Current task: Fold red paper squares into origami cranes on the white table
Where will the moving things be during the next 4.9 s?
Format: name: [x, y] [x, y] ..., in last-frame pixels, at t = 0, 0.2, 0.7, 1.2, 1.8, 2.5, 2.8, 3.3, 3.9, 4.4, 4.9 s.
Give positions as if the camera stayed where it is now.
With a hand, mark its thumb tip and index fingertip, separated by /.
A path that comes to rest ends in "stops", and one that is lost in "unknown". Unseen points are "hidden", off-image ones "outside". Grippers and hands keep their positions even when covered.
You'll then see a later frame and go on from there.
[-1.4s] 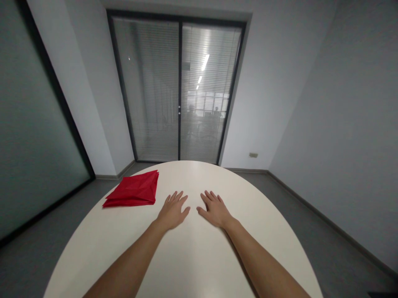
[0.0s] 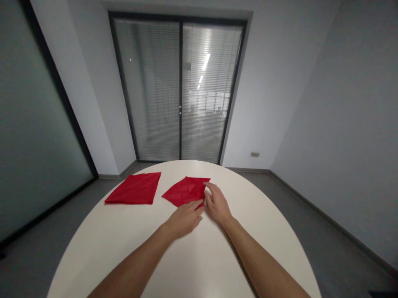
red paper square: [187, 191] [191, 198] [198, 206] [212, 217] [200, 215] [200, 215] [199, 215] [198, 216] [192, 212] [197, 202] [197, 201]
left hand: [201, 217]/[207, 208] [207, 221]/[212, 219] [195, 217]/[194, 200] [202, 230]/[212, 213] [198, 215]/[199, 208] [202, 218]/[198, 199] [200, 215]/[195, 200] [187, 207]/[187, 192] [188, 205]/[184, 194] [194, 209]/[195, 199] [188, 205]/[188, 193]
right hand: [206, 192]/[204, 184] [206, 193]/[204, 189] [208, 200]/[209, 200] [190, 203]/[190, 192] [200, 203]/[200, 195] [193, 198]/[195, 187] [194, 202]/[195, 196] [199, 204]/[200, 194] [195, 204]/[196, 194] [196, 205]/[200, 195] [202, 207]/[205, 193]

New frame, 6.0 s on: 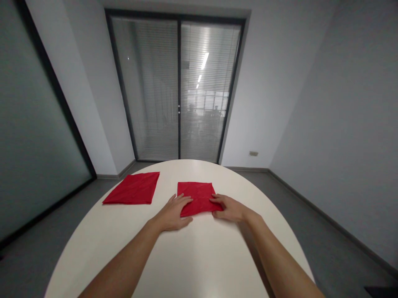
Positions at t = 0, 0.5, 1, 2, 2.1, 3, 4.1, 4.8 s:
left hand: [191, 218]/[193, 199] [181, 209]/[187, 201] [182, 197]/[181, 199] [192, 205]/[194, 193] [193, 209]/[193, 197] [191, 210]/[189, 197] [194, 207]/[193, 199] [191, 206]/[193, 201]
right hand: [214, 214]/[210, 199] [215, 206]/[213, 199] [216, 200]/[215, 202] [215, 198]/[211, 193] [216, 199]/[212, 193] [200, 206]/[203, 194] [203, 211]/[203, 196] [204, 209]/[203, 198]

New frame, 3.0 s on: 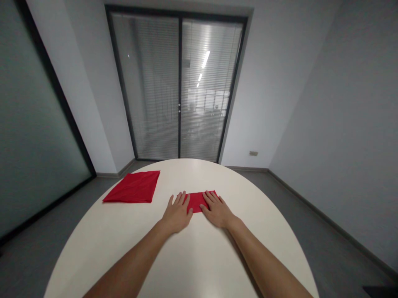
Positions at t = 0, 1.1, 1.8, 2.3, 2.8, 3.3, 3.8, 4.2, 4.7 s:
left hand: [191, 210]/[189, 196] [195, 206]/[194, 198] [191, 206]/[193, 201] [192, 206]/[194, 201] [194, 206]/[196, 203] [185, 196]/[187, 197] [185, 196]/[183, 187] [187, 200]/[188, 194] [183, 201]/[191, 200]
right hand: [200, 205]/[203, 193] [203, 211]/[203, 196] [204, 209]/[204, 197] [207, 203]/[202, 200] [207, 206]/[199, 203] [213, 195]/[212, 197] [215, 191]/[215, 193] [204, 196]/[202, 188] [206, 206]/[204, 195]

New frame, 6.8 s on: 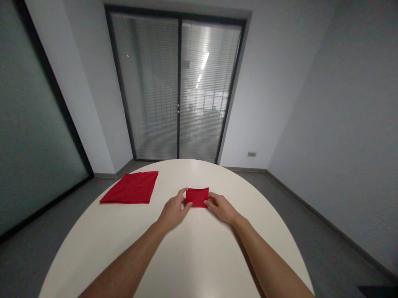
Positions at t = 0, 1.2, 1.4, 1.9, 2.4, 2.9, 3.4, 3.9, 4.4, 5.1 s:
red paper square: [197, 197] [198, 190] [196, 188] [196, 192] [194, 198] [192, 197] [195, 204] [197, 199] [195, 200] [196, 206]
left hand: [190, 203]/[188, 189] [189, 198]/[185, 185] [189, 196]/[185, 187] [187, 197]/[183, 191] [183, 201]/[183, 194] [187, 205]/[191, 201] [191, 211]/[194, 201] [192, 210]/[193, 205] [190, 208]/[192, 203] [186, 197]/[189, 196]
right hand: [204, 201]/[203, 203] [203, 200]/[203, 193] [204, 197]/[204, 192] [204, 197]/[204, 193] [204, 201]/[205, 186] [197, 208]/[194, 202] [198, 209]/[199, 195] [204, 201]/[199, 199] [201, 205]/[198, 203] [203, 199]/[200, 197]

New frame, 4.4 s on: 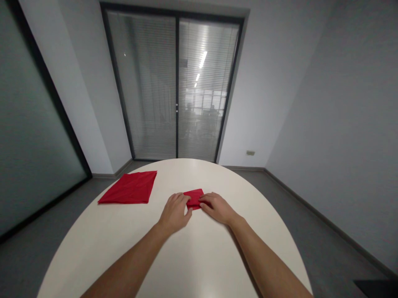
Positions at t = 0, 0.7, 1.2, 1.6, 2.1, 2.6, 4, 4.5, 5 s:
red paper square: [194, 199] [195, 205] [202, 210] [205, 215] [208, 218] [206, 218] [206, 216] [205, 210] [195, 197]
left hand: [190, 207]/[191, 202] [186, 196]/[188, 195] [183, 192]/[184, 189] [185, 202]/[189, 197] [182, 206]/[191, 207] [192, 209]/[194, 202] [194, 215]/[198, 201] [190, 204]/[193, 195] [182, 200]/[187, 198]
right hand: [201, 204]/[198, 202] [203, 198]/[199, 196] [204, 200]/[203, 200] [207, 203]/[204, 202] [212, 207]/[201, 207] [202, 207]/[196, 201] [205, 201]/[206, 200] [203, 195]/[204, 196] [200, 199]/[197, 200]

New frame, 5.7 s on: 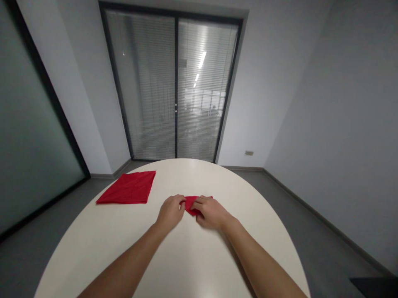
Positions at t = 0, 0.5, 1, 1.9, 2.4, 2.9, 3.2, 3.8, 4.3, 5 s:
red paper square: [193, 204] [193, 204] [194, 203] [192, 199] [192, 199] [190, 195] [191, 197] [190, 197] [191, 197] [190, 201]
left hand: [182, 203]/[188, 200] [187, 206]/[184, 196] [189, 207]/[189, 199] [189, 208]/[189, 210] [186, 207]/[190, 203] [186, 205]/[192, 200] [185, 205]/[192, 198] [184, 205]/[190, 199] [185, 204]/[192, 202] [188, 204]/[188, 199]
right hand: [198, 216]/[190, 213] [197, 214]/[191, 204] [198, 220]/[193, 204] [203, 200]/[204, 207] [202, 196]/[201, 192] [188, 210]/[187, 196] [195, 205]/[198, 193] [191, 210]/[193, 194] [194, 208]/[197, 193] [199, 207]/[192, 206]

